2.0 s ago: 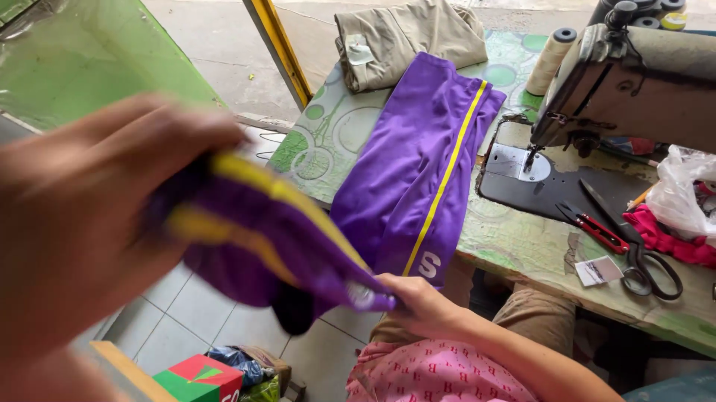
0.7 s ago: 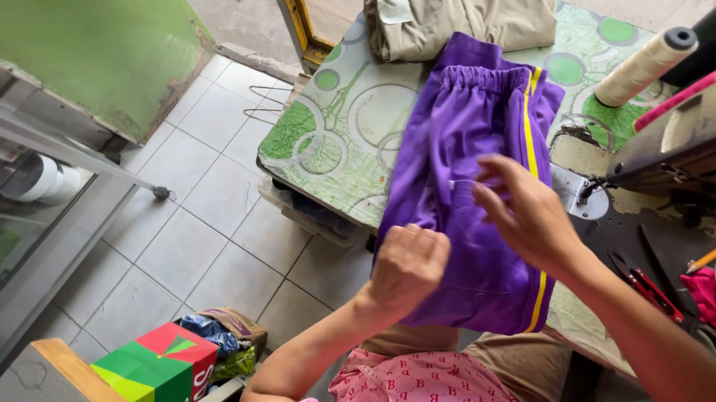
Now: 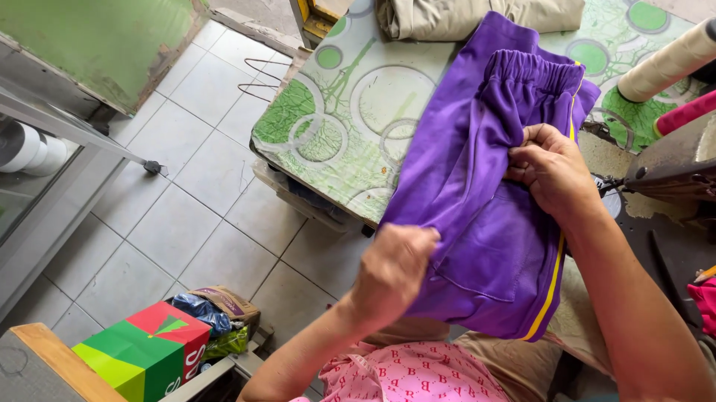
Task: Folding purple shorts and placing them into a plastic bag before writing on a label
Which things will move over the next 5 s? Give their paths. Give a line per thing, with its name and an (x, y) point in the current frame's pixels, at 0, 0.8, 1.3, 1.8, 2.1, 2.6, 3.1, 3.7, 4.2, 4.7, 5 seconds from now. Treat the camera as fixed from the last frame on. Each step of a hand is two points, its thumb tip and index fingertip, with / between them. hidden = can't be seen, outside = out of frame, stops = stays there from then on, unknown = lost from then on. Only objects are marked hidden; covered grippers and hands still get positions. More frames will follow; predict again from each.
left hand: (429, 242)/(434, 236) (423, 202)/(415, 204) (456, 250)/(436, 208) (450, 204)/(445, 208) (476, 232)/(478, 230) (463, 188)/(459, 201) (482, 201)/(472, 210) (481, 195)/(471, 207) (479, 194)/(472, 205) (478, 190)/(470, 198) (478, 192)/(471, 199)
right hand: (510, 154)/(520, 142) (505, 162)/(516, 146) (500, 250)/(494, 239) (526, 242)/(505, 232) (496, 283)/(472, 259) (509, 280)/(509, 290) (529, 269)/(514, 250) (534, 266)/(517, 251) (541, 265)/(518, 252) (540, 250)/(526, 238) (541, 252)/(527, 238)

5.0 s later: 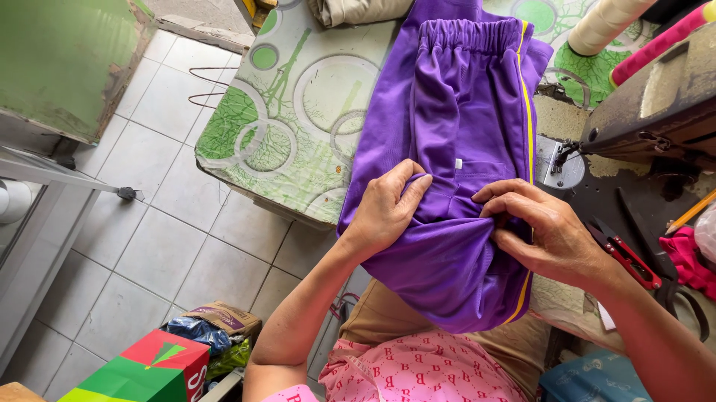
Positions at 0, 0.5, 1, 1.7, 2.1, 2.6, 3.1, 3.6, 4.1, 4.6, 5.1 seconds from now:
purple shorts with yellow stripe: (447, 170) (442, 167) (435, 170) (426, 209) (436, 150) (416, 155) (403, 161) stops
khaki shorts: (364, 11) (364, 11) (364, 11) (364, 11) (364, 11) (364, 11) outside outside outside (423, 180) (401, 192)
small paper label: hidden hidden outside outside outside outside outside hidden hidden hidden (283, 193)
left hand: (428, 179)/(423, 188) (339, 230)/(350, 236) (362, 291)/(356, 243) (335, 264)/(339, 263) (432, 220)/(443, 159) (365, 46)/outside outside outside outside (381, 263)/(394, 240) (297, 173)/(263, 115)
right hand: (499, 232)/(483, 221) (462, 222)/(444, 178) (409, 213)/(401, 162) (484, 276)/(464, 250) (468, 169)/(465, 172) (417, 194)/(411, 142) (414, 196)/(401, 150) (406, 215)/(382, 171) (360, 90)/(342, 27) (591, 153)/(564, 120) (577, 245)/(571, 226)

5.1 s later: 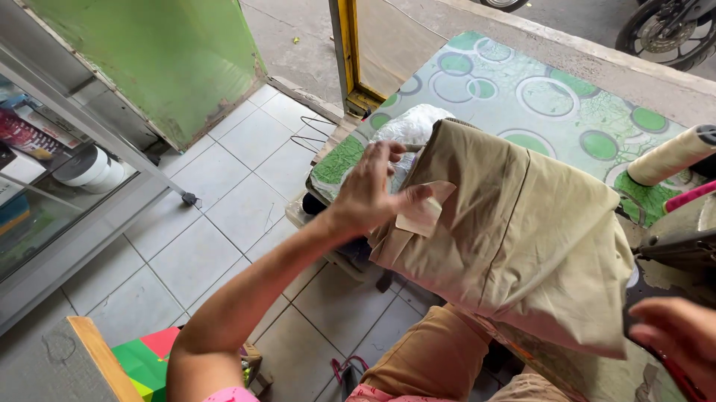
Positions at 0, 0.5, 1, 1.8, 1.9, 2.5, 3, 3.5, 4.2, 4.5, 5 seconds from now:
khaki shorts: (503, 229) (517, 232) (505, 224) stops
translucent white plastic bag: (412, 128) (412, 128) (416, 120) (456, 332) (466, 314) (486, 324) (394, 319) (312, 322) (371, 276) (376, 280) (390, 269)
small paper label: (423, 210) (423, 210) (423, 210) (423, 210) (423, 210) (423, 210) (423, 210) (423, 210) (418, 200) (423, 193) (423, 190)
left hand: (430, 193)/(404, 151) (459, 210)/(486, 182) (417, 136)/(393, 119) (436, 300)/(410, 288) (411, 279)/(403, 281) (372, 289)/(364, 300) (290, 263)/(295, 267) (322, 245)/(319, 239) (413, 197)/(408, 183) (411, 198)/(406, 184) (401, 182)/(399, 180)
right hand: (636, 334)/(630, 315) (511, 239)/(566, 175) (476, 238)/(483, 188) (462, 320)/(460, 310) (498, 318)/(512, 277) (653, 276)/(653, 269) (540, 342)/(537, 313) (460, 281)/(451, 263) (436, 182)/(439, 179) (473, 166)/(477, 182) outside

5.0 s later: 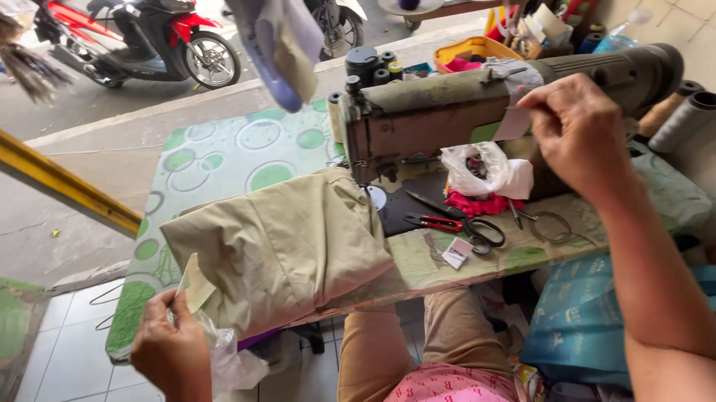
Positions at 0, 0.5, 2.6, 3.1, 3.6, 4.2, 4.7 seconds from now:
translucent white plastic bag: (229, 360) (364, 271) (443, 221) (368, 256) (299, 284) (258, 295) (196, 338)
small paper label: (196, 284) (467, 191) hidden hidden hidden hidden hidden
left hand: (179, 292)/(175, 292) (452, 187)/(447, 188) (477, 122)/(453, 117) (362, 194)/(344, 191) (194, 268)/(199, 252) (193, 320)/(192, 312) outside/(183, 401)
right hand: (540, 107)/(524, 101) (549, 111)/(540, 100) (473, 159)/(465, 129) (402, 160)/(399, 148) (381, 241)/(366, 233) (295, 180)/(287, 178) (234, 232)/(210, 232)

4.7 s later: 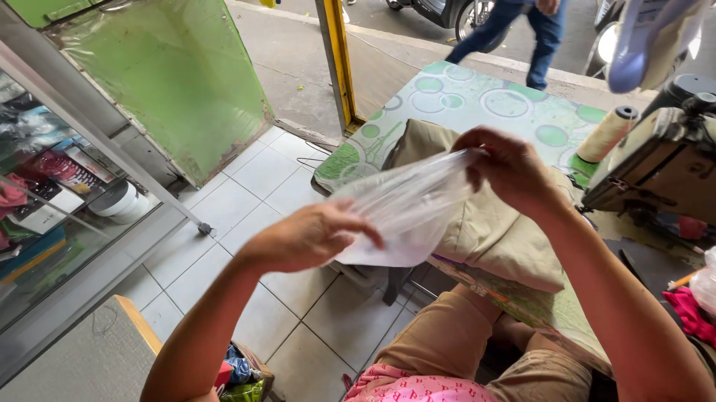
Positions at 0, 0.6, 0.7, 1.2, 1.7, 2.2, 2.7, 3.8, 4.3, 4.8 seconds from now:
purple shorts with yellow stripe: (404, 237) (404, 237) (404, 237) (420, 243) (429, 249) (449, 218) (456, 224) (460, 223) (453, 236) (465, 246)
khaki shorts: (481, 218) (465, 200) (463, 201) (464, 199) (473, 208) (504, 211) (511, 231) (516, 231) (520, 245) (535, 266)
translucent white plastic bag: (401, 210) (276, 199) (297, 199) (341, 176) (354, 173) (361, 157) (371, 156) (358, 142) (406, 100) (431, 106)
left hand: (349, 238)/(378, 238) (335, 229)/(315, 200) (362, 242)/(337, 187) (409, 240)/(402, 200) (406, 232)/(410, 206) (440, 188)/(418, 179) (449, 185)/(429, 175) (384, 122)/(389, 112) (453, 123)/(476, 118) (475, 196)/(493, 178)
right hand: (470, 162)/(455, 149) (439, 164)/(457, 139) (440, 165)/(457, 140) (436, 162)/(451, 145) (448, 173)/(454, 158) (451, 172)/(467, 159) (440, 209)/(471, 151) (477, 215)/(501, 191) (454, 223)/(471, 192) (459, 212)/(488, 195)

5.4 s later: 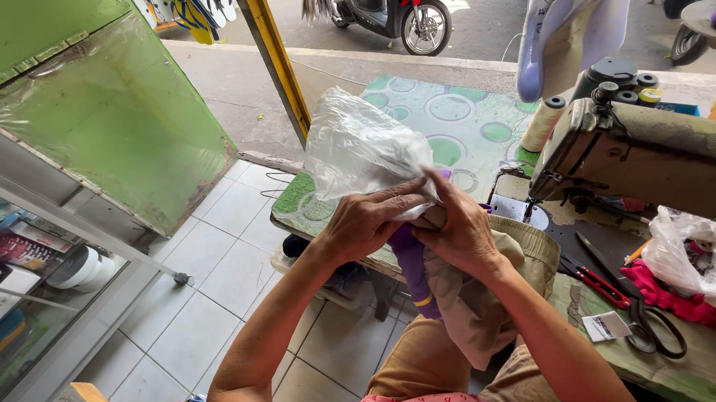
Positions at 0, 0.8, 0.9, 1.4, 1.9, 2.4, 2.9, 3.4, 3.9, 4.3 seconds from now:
purple shorts with yellow stripe: (414, 266) (420, 257) (420, 255) (421, 254) (422, 225) (398, 226) (359, 199) (458, 203) (432, 182) (421, 190)
khaki shorts: (479, 274) (478, 263) (478, 262) (474, 257) (481, 253) (463, 243) (447, 246) (424, 247) (409, 246) (403, 249)
translucent white plastic bag: (364, 147) (394, 150) (399, 145) (408, 145) (433, 160) (413, 170) (391, 169) (389, 172) (381, 160) (370, 157)
left hand: (410, 212)/(428, 198) (364, 216)/(362, 214) (361, 204)/(360, 202) (386, 199)/(387, 201) (395, 232)/(390, 208) (382, 237)/(385, 245) (388, 238)/(366, 210) (368, 236)/(349, 210) (374, 207)/(377, 210) (401, 182)/(409, 176)
right hand: (414, 230)/(430, 166) (427, 234)/(447, 187) (430, 233)/(449, 187) (430, 233)/(453, 184) (440, 204)/(473, 171) (434, 194)/(466, 151) (439, 212)/(445, 154) (445, 211)/(461, 199) (404, 227)/(428, 185) (408, 231)/(423, 183)

